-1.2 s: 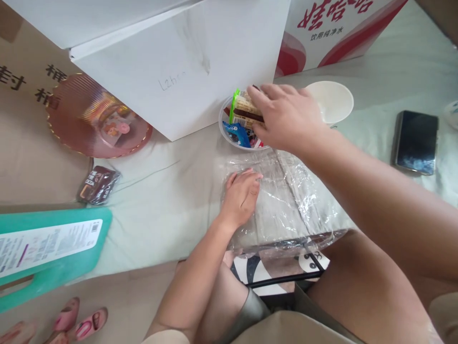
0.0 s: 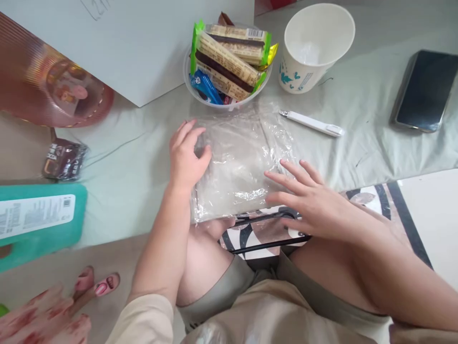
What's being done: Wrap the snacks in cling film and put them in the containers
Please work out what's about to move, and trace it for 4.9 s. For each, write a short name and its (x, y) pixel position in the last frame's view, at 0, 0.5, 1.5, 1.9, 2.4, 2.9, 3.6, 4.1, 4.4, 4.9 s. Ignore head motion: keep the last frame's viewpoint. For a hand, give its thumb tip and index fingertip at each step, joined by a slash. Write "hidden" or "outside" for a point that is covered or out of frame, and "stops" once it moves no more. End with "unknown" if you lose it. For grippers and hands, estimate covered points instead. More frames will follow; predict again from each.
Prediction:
clear cling film sheet: (242, 164) (234, 158) (243, 150) (245, 151) (242, 150) (240, 153) (247, 159) (257, 152) (260, 151) (266, 174)
left hand: (205, 147)/(206, 129) (225, 211)/(231, 212) (194, 147)/(194, 155) (193, 153)/(195, 159) (193, 147)/(185, 134) (216, 154)/(216, 136) (217, 167)/(213, 163) (220, 159)/(210, 146) (223, 158)/(211, 147) (224, 175)/(213, 149)
right hand: (279, 211)/(272, 203) (288, 189)/(284, 188) (302, 129)/(295, 148) (296, 136)/(299, 134) (299, 136)/(293, 119) (265, 162)/(253, 146) (283, 156)/(266, 143) (242, 195)/(230, 180) (248, 187)/(234, 173) (266, 191)/(247, 179)

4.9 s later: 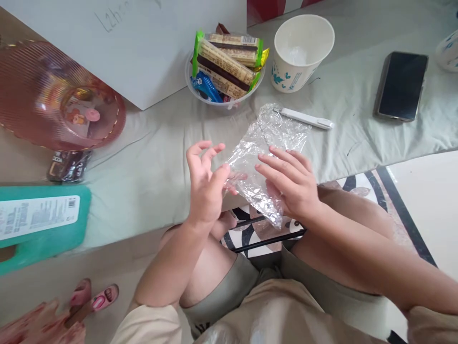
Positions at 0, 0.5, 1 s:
clear cling film sheet: (265, 162) (282, 169) (284, 158)
left hand: (225, 164)/(215, 141) (261, 182)/(268, 179) (260, 181)/(262, 174)
right hand: (265, 178)/(247, 168) (304, 192)/(278, 183) (308, 154)/(292, 171)

